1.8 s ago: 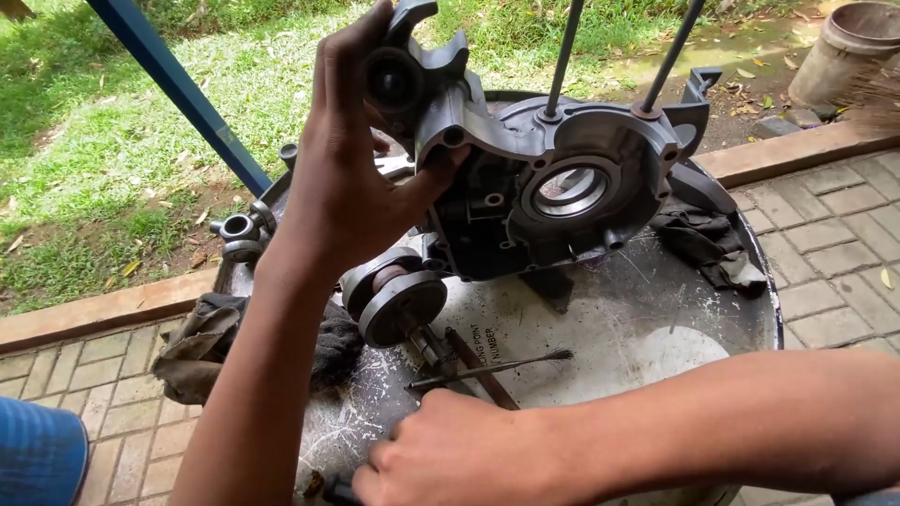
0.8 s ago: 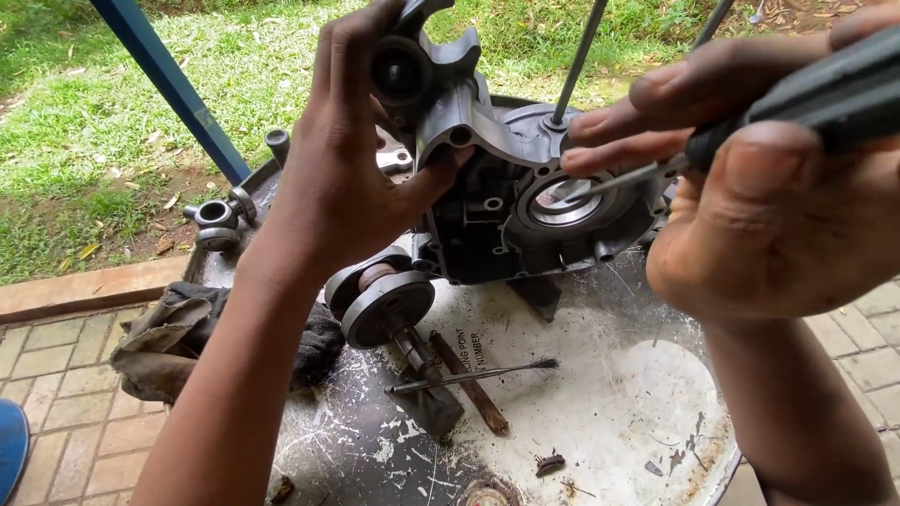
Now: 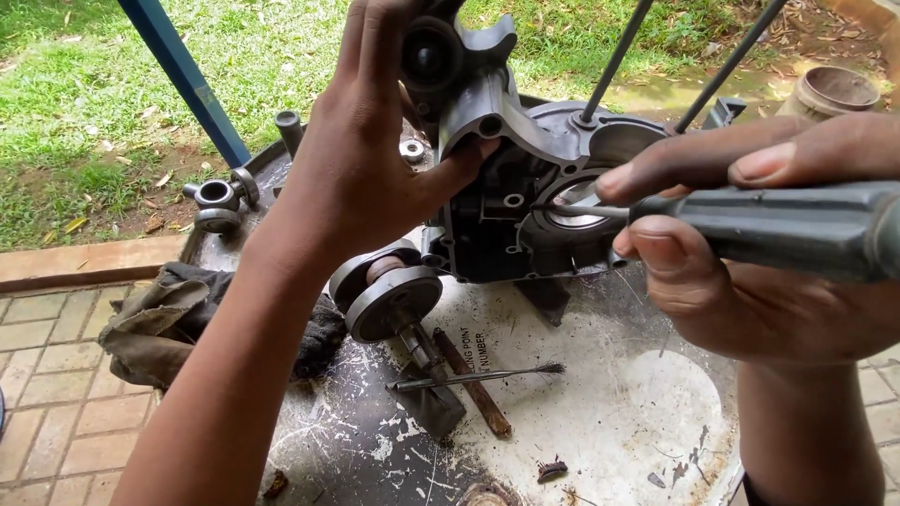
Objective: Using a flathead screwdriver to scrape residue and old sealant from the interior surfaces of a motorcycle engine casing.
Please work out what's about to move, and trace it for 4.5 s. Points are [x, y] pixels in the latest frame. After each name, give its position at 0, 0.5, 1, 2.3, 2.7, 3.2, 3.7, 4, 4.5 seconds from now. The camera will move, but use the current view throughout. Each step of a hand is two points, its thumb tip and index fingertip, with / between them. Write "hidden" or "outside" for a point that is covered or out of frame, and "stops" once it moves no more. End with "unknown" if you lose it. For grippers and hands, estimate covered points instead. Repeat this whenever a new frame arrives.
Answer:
flathead screwdriver with dark handle: [717, 225] [707, 222] [694, 213] [668, 352] [646, 377] [735, 398] [758, 329] [755, 320] [714, 296]
left hand: [486, 151]/[435, 3] [293, 165]/outside [56, 388]/[48, 345] [487, 149]/[492, 63] [492, 161]/[496, 65] [483, 160]/[489, 64] [479, 154]/[490, 73] [481, 150]/[497, 67] [485, 152]/[494, 76]
right hand: [649, 213]/[764, 169] [618, 182]/[650, 205] [615, 213]/[635, 180] [592, 336]/[613, 319] [598, 413]/[621, 367] [679, 393]/[690, 383] [703, 267]/[684, 281] [698, 277]/[692, 289] [623, 279]/[688, 235]

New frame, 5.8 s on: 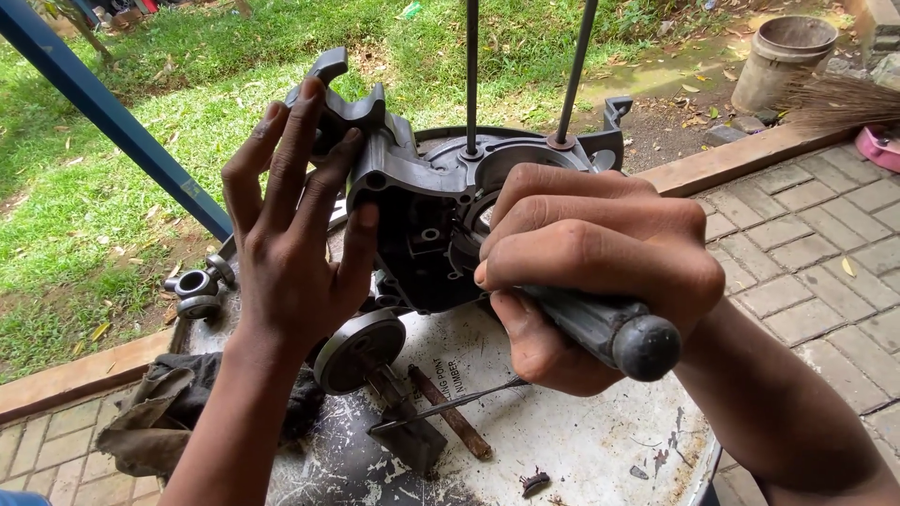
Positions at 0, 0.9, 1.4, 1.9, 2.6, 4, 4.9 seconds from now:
flathead screwdriver with dark handle: [555, 299] [557, 302] [542, 318] [551, 306] [548, 294] [553, 299] [514, 347]
right hand: [495, 271]/[490, 275] [502, 263]/[500, 274] [476, 275]/[476, 291] [494, 277]/[481, 272] [496, 270]/[482, 267] [471, 313]/[497, 267] [416, 360]/[462, 305]

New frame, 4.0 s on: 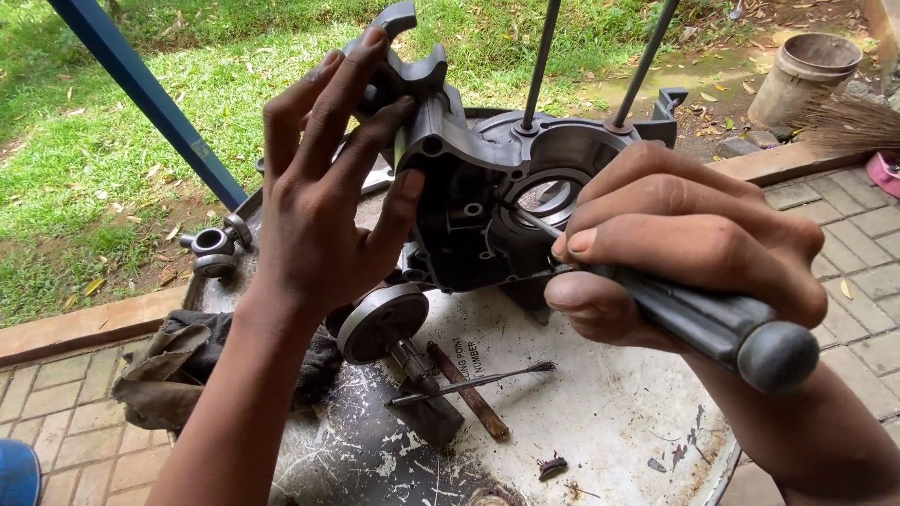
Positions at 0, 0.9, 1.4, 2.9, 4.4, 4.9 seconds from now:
flathead screwdriver with dark handle: [640, 284] [586, 331] [509, 383] [662, 349] [537, 362] [547, 323]
right hand: [544, 291]/[578, 246] [475, 335]/[535, 282] [400, 374]/[472, 342] [614, 351]/[604, 317] [455, 365]/[464, 338] [497, 335]/[501, 296]

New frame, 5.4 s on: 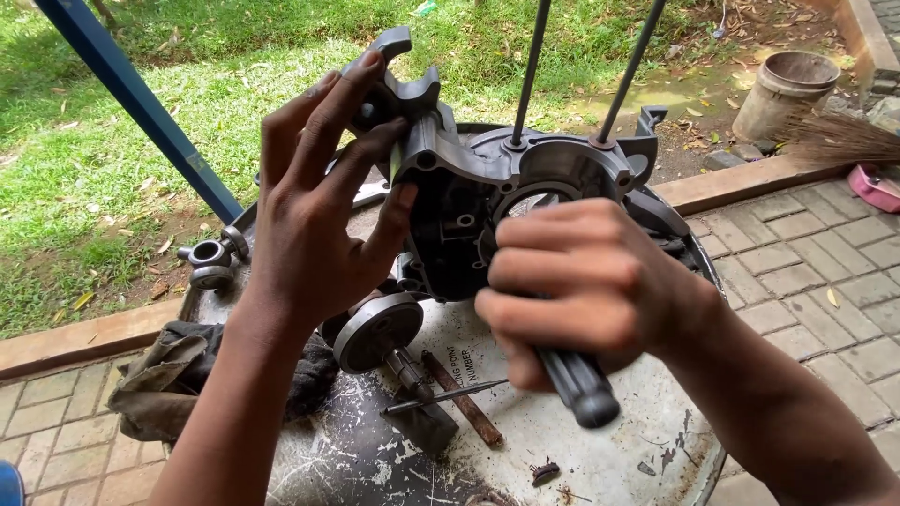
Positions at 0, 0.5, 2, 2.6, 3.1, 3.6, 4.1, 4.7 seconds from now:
flathead screwdriver with dark handle: [546, 335] [493, 357] [497, 351] [497, 342] [500, 336] [499, 331] [496, 330] [504, 337]
right hand: [493, 342]/[507, 310] [490, 363]/[491, 361] [499, 343]/[500, 356] [506, 337]/[501, 349] [508, 332]/[504, 346] [508, 326]/[502, 341] [508, 323]/[502, 338] [512, 338]/[511, 349]

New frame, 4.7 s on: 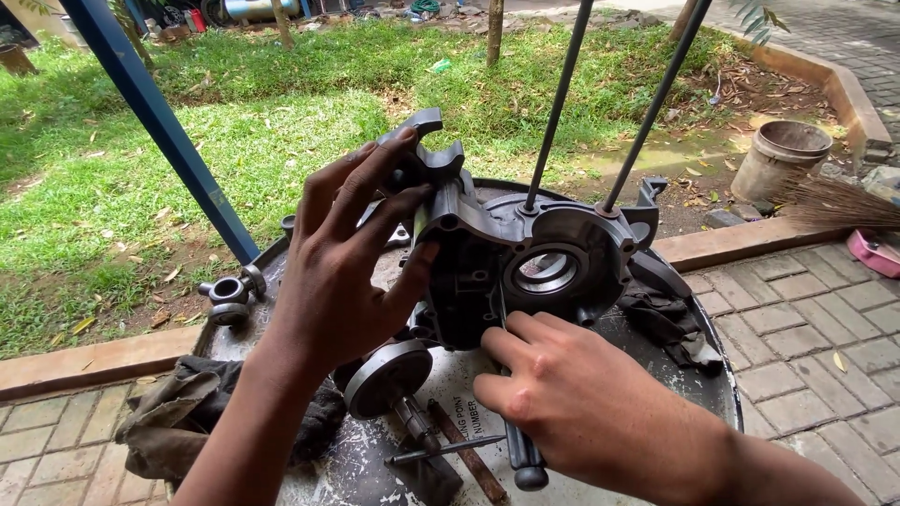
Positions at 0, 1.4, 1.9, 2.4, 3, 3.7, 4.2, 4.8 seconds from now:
flathead screwdriver with dark handle: [513, 394] [534, 372] [528, 382] [513, 410] [525, 388] [643, 329] [627, 350] [663, 363]
right hand: [521, 395]/[520, 406] [544, 362]/[548, 384] [518, 382]/[530, 382] [557, 452]/[519, 451] [512, 459]/[551, 444] [590, 370]/[649, 363] [575, 403]/[626, 399] [610, 412]/[663, 402]

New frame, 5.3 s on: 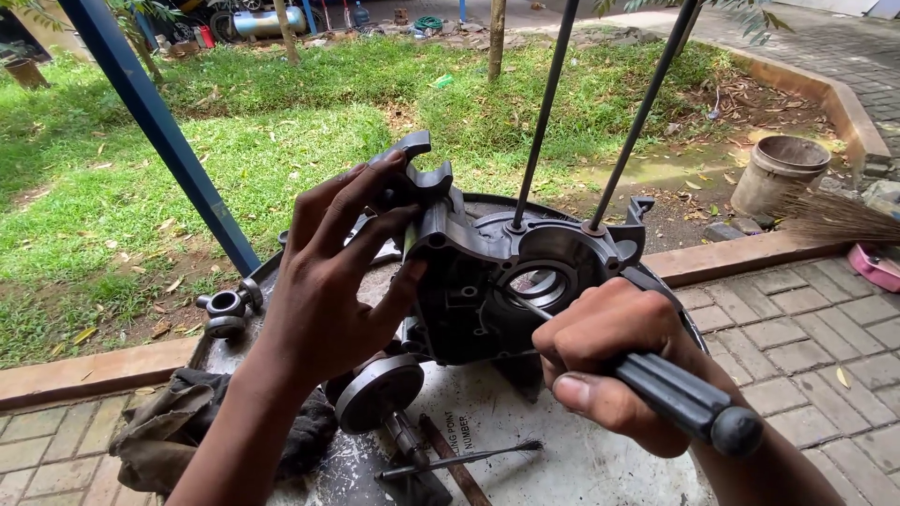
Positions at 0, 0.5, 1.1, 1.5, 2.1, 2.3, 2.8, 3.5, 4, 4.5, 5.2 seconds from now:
flathead screwdriver with dark handle: [612, 360] [578, 381] [611, 397] [594, 390] [580, 383] [574, 387] [610, 389] [601, 383] [581, 387] [579, 392] [554, 420]
right hand: [557, 393]/[605, 398] [528, 405]/[595, 393] [543, 424]/[618, 412] [534, 413]/[602, 408] [525, 404]/[596, 393] [520, 405]/[589, 392] [554, 422]/[621, 405] [541, 413]/[615, 398] [525, 406]/[594, 394] [526, 422]/[595, 407] [506, 452]/[570, 435]

